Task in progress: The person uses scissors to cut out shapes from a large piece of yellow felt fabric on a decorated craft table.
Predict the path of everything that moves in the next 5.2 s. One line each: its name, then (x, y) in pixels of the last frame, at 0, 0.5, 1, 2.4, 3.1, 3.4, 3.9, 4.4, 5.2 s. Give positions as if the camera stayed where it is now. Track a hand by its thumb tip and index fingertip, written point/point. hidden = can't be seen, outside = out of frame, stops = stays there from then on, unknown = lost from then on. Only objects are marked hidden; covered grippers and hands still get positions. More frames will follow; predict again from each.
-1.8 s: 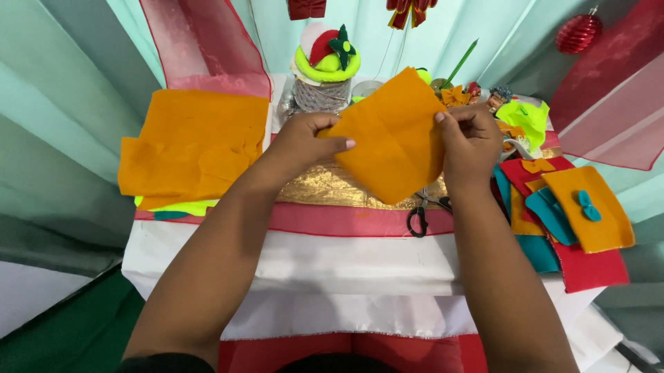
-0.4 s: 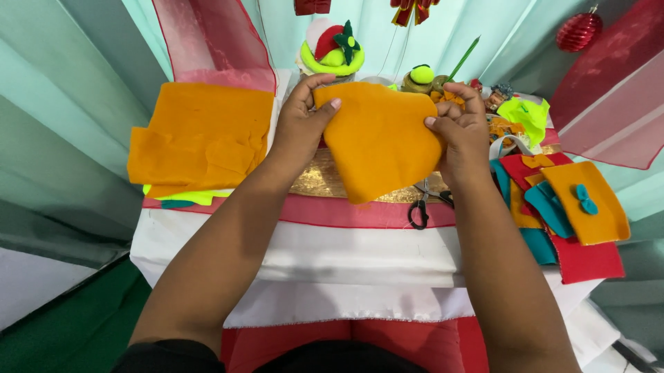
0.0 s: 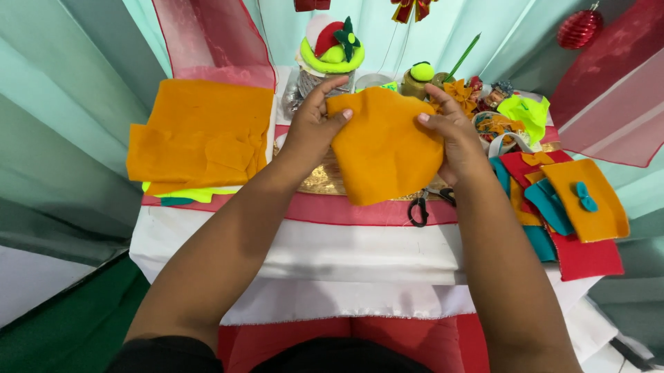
mustard-yellow felt piece: (386, 145) (388, 146) (388, 147) (390, 139) (387, 132) (387, 135) (388, 142) (381, 164) (381, 150)
left hand: (351, 112)/(345, 78) (361, 119)/(358, 111) (352, 114)/(354, 104) (358, 114)/(356, 102) (357, 115)/(353, 97) (359, 117)/(356, 101) (358, 108)/(362, 101) (349, 123)/(350, 118) (347, 102)/(346, 102)
right hand: (421, 117)/(428, 87) (423, 122)/(436, 84) (429, 117)/(430, 102) (418, 120)/(432, 98) (421, 120)/(432, 94) (419, 123)/(426, 100) (429, 109)/(431, 106) (405, 131)/(404, 129) (425, 115)/(428, 114)

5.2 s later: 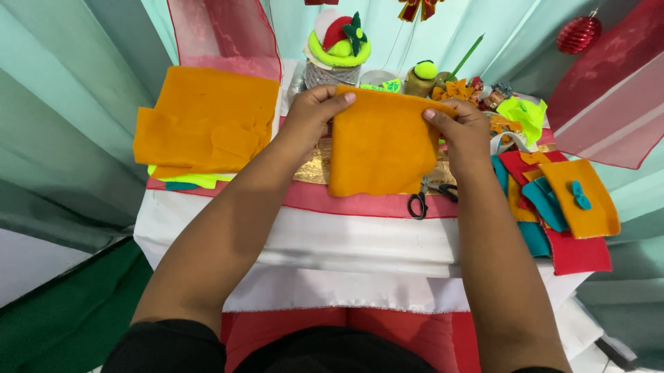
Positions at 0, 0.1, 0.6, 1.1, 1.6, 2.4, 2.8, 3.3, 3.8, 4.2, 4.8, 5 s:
mustard-yellow felt piece: (385, 143) (384, 143) (407, 132) (413, 129) (418, 119) (410, 85) (388, 137) (385, 130) (389, 117) (380, 119) (373, 133) (377, 131)
left hand: (354, 93)/(352, 94) (349, 87)/(351, 92) (372, 131)/(377, 87) (375, 152)/(387, 136) (364, 166)/(393, 139) (352, 147)/(382, 106) (301, 64)/(338, 54) (369, 128)/(368, 110) (365, 108)/(364, 101) (357, 108)/(361, 98) (339, 83)/(360, 94) (354, 100)/(366, 100)
right hand: (429, 110)/(432, 110) (427, 110)/(430, 110) (443, 102)/(445, 100) (454, 96)/(458, 92) (462, 95)/(463, 89) (430, 110)/(432, 100) (423, 143)/(415, 130) (433, 120)/(420, 107) (438, 100)/(431, 100) (422, 112)/(442, 80) (407, 123)/(408, 101) (414, 119)/(425, 89)

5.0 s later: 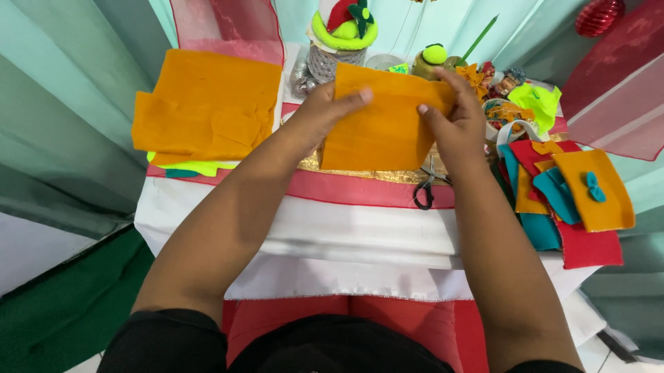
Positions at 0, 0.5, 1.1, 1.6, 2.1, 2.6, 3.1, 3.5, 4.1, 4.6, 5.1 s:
mustard-yellow felt piece: (383, 118) (390, 118) (379, 125) (375, 136) (360, 156) (345, 196) (358, 187) (336, 175) (336, 157) (344, 143) (354, 145)
black-handled scissors: (432, 178) (432, 178) (432, 178) (432, 178) hidden hidden hidden (439, 177) (466, 190) (462, 73) (460, 83)
left hand: (359, 85)/(372, 86) (367, 106)/(372, 92) (375, 100)/(374, 92) (358, 89)/(372, 84) (223, 122)/(233, 132) (325, 158)/(312, 95) (391, 150)/(406, 120) (365, 116)/(376, 93) (368, 85)/(370, 91) (357, 76)/(362, 70) (366, 88)/(371, 82)
right hand: (422, 106)/(434, 74) (434, 101)/(455, 63) (406, 124)/(413, 99) (448, 122)/(453, 126) (482, 157)/(484, 127) (456, 166)/(437, 160) (457, 159)/(459, 129) (428, 203)/(449, 172) (463, 205)/(475, 197) (440, 87)/(452, 63) (433, 106)/(452, 79)

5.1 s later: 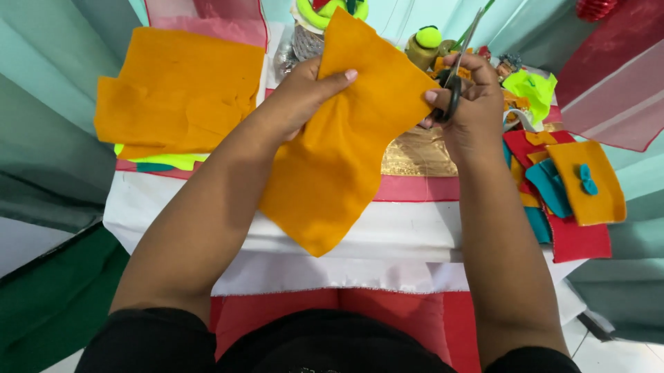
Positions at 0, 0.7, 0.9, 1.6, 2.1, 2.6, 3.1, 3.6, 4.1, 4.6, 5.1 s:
mustard-yellow felt piece: (342, 135) (346, 139) (352, 139) (321, 82) (347, 104) (374, 178) (366, 174) (359, 175) (364, 184) stops
black-handled scissors: (455, 70) (463, 76) (471, 75) (411, 100) (481, 147) (473, 241) (471, 266) (425, 318) (415, 321) (407, 313) (416, 307)
left hand: (354, 74)/(360, 67) (355, 84)/(361, 77) (360, 112)/(367, 96) (268, 20)/outside (290, 21)/outside (377, 164)/(380, 128) (352, 256)/(386, 235) (391, 314)/(392, 306) (406, 285)/(408, 300) (403, 279)/(389, 283) (404, 280)/(392, 286)
right hand: (426, 95)/(447, 66) (435, 94)/(458, 67) (444, 88)/(472, 63) (389, 132)/(401, 97) (436, 181)/(461, 144) (432, 261)/(456, 230) (444, 278)/(456, 251) (410, 336)/(413, 312) (397, 342)/(398, 321) (388, 330)/(393, 309) (400, 321)/(402, 304)

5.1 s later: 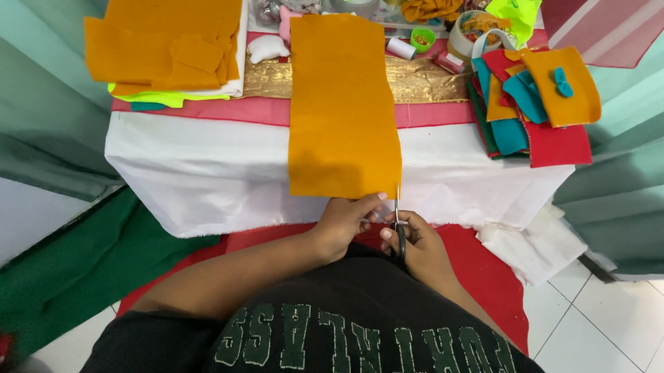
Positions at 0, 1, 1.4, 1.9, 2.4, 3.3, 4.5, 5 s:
mustard-yellow felt piece: (342, 106) (343, 106) (344, 104) (345, 105) (347, 106) (347, 108) (350, 114) (351, 117)
black-handled scissors: (398, 222) (395, 222) (397, 219) (399, 220) (403, 219) (403, 212) (405, 207) (405, 205)
left hand: (385, 198)/(377, 207) (393, 195)/(385, 209) (396, 194)/(387, 208) (395, 194)/(387, 209) (397, 197)/(390, 212) (403, 199)/(395, 214) (387, 202)/(383, 219) (387, 204)/(385, 222)
right hand: (382, 233)/(385, 221) (379, 235)/(386, 217) (379, 232)/(394, 217) (382, 233)/(401, 227) (384, 228)/(405, 206) (385, 221)/(405, 197) (385, 213)/(402, 190) (385, 210)/(404, 191)

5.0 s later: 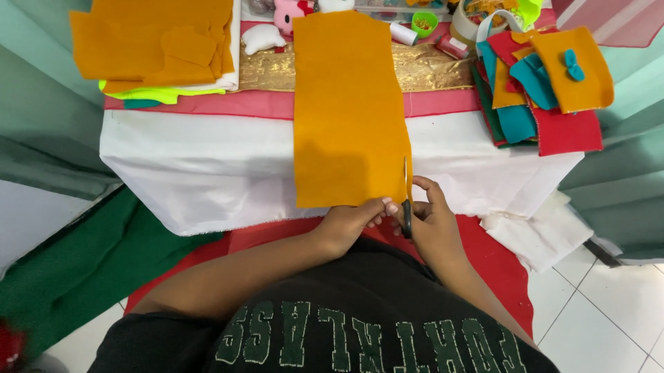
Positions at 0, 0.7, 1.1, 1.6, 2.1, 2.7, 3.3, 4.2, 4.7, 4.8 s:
mustard-yellow felt piece: (350, 108) (348, 108) (349, 112) (349, 122) (351, 125) (350, 124) (349, 125) (347, 117) (345, 112) (351, 113)
black-handled scissors: (407, 198) (409, 206) (408, 197) (407, 198) (406, 196) (409, 195) (407, 181) (405, 173) (429, 144) (433, 133)
left hand: (389, 197)/(387, 215) (385, 198)/(382, 214) (388, 203)/(384, 220) (393, 212)/(386, 228) (396, 217)/(389, 228) (396, 216)/(390, 228) (396, 216)/(389, 228) (386, 206)/(383, 217) (374, 192)/(375, 204) (373, 191)/(374, 204)
right hand: (386, 204)/(406, 183) (393, 210)/(407, 187) (388, 203)/(408, 172) (386, 202)/(407, 173) (386, 201)/(408, 174) (388, 197)/(411, 168) (387, 186)/(411, 153) (387, 181)/(405, 149) (408, 154)/(428, 120) (413, 143)/(431, 107)

